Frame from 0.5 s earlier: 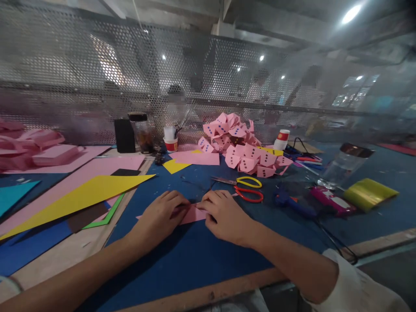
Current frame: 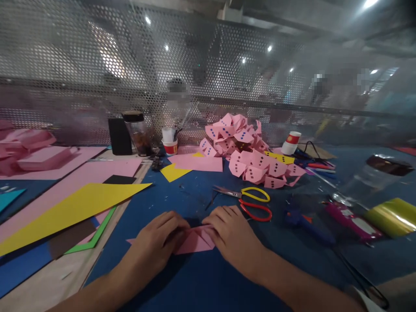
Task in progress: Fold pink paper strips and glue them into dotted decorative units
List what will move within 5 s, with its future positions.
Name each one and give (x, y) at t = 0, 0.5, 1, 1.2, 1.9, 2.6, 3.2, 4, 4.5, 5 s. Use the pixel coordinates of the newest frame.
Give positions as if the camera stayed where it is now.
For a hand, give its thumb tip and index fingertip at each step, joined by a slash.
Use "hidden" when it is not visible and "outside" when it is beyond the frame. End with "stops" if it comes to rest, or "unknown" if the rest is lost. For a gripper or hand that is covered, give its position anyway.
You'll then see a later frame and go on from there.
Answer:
folded pink paper strip: (196, 240) (196, 242) (197, 242) (197, 233) (178, 190) (166, 181) (193, 214) (186, 220) (192, 210) (191, 211)
left hand: (183, 229)/(188, 233) (180, 235)/(189, 235) (178, 236)/(187, 237) (181, 230)/(180, 234) (167, 196)/(162, 200) (160, 192)/(157, 196) (188, 219)/(185, 219) (190, 208)/(187, 214) (191, 215)/(186, 218) (192, 216)/(186, 218)
right hand: (207, 229)/(204, 228) (213, 237)/(209, 244) (214, 232)/(212, 242) (214, 223)/(217, 233) (226, 198)/(223, 194) (211, 205)/(206, 205) (207, 191)/(207, 201) (199, 187)/(200, 199) (208, 181)/(202, 189) (207, 182)/(202, 190)

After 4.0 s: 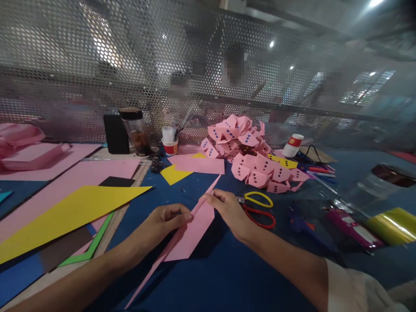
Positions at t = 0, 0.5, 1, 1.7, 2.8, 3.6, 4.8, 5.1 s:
folded pink paper strip: (190, 230) (197, 218) (196, 220) (192, 214) (191, 231) (189, 239) (201, 205) (200, 204)
left hand: (195, 217)/(191, 222) (196, 225)/(190, 226) (198, 225)/(190, 226) (196, 218)/(185, 222) (195, 218)/(188, 230) (200, 215)/(192, 224) (202, 216)/(194, 214) (201, 216)/(195, 214)
right hand: (204, 193)/(204, 206) (214, 188)/(206, 195) (212, 188)/(207, 196) (198, 210)/(202, 214) (205, 199)/(210, 207) (200, 202)/(204, 208) (240, 181)/(235, 179) (264, 205)/(260, 199)

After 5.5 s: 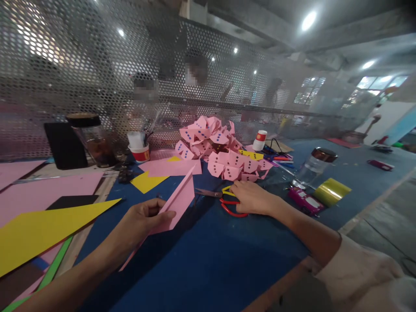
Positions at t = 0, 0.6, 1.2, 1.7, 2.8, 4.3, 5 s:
folded pink paper strip: (177, 204) (163, 194) (150, 181) (160, 187) (162, 189) stops
red and yellow handled scissors: (225, 197) (231, 199) (202, 209) (203, 212) (203, 215) stops
left hand: (179, 216)/(173, 213) (168, 202)/(163, 202) (154, 188)/(149, 187) (157, 189)/(152, 192) (159, 191)/(156, 187) stops
right hand: (239, 205)/(234, 195) (228, 206)/(232, 202) (209, 220)/(211, 221) (207, 226)/(212, 227) (209, 227)/(213, 229) stops

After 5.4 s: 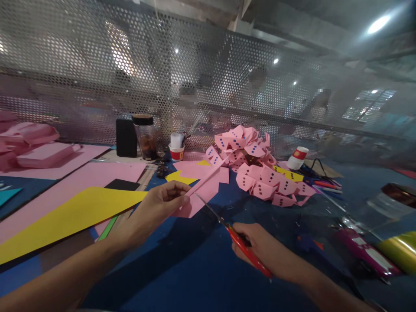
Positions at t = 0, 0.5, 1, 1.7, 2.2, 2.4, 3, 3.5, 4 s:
folded pink paper strip: (195, 196) (195, 196) (195, 196) (196, 196) (194, 190) (199, 202) (203, 243) (203, 252) (203, 250)
red and yellow handled scissors: (236, 236) (235, 235) (235, 234) (235, 236) (251, 222) (252, 220) stops
left hand: (193, 197)/(190, 192) (193, 197)/(191, 192) (195, 198)/(191, 193) (193, 196)/(190, 193) (191, 192)/(187, 188) (197, 204)/(193, 197) (199, 240)/(193, 240) (192, 246)/(197, 249) (193, 256)/(201, 260)
right hand: (237, 247)/(242, 252) (236, 249)/(241, 251) (239, 249)/(240, 252) (238, 248)/(236, 247) (251, 226)/(256, 224) (254, 224)/(259, 217) (215, 258)/(216, 251) (214, 260)/(214, 260) (214, 256)/(214, 258)

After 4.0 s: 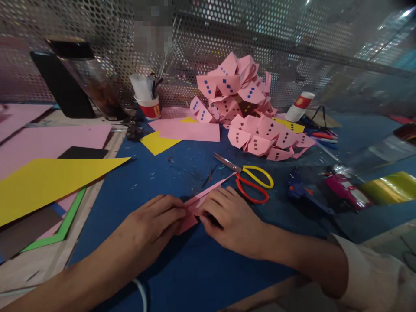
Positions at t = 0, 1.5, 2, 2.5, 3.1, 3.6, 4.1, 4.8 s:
left hand: (180, 218)/(190, 220) (188, 211)/(192, 212) (186, 214)/(191, 213) (184, 225)/(196, 218) (184, 226)/(195, 220) (186, 226)/(195, 221) stops
right hand: (204, 215)/(205, 216) (206, 210)/(208, 214) (207, 210)/(208, 213) (207, 209)/(208, 212) (206, 209)/(209, 213) (206, 212)/(209, 213) (209, 209)/(204, 209) (212, 212)/(197, 215)

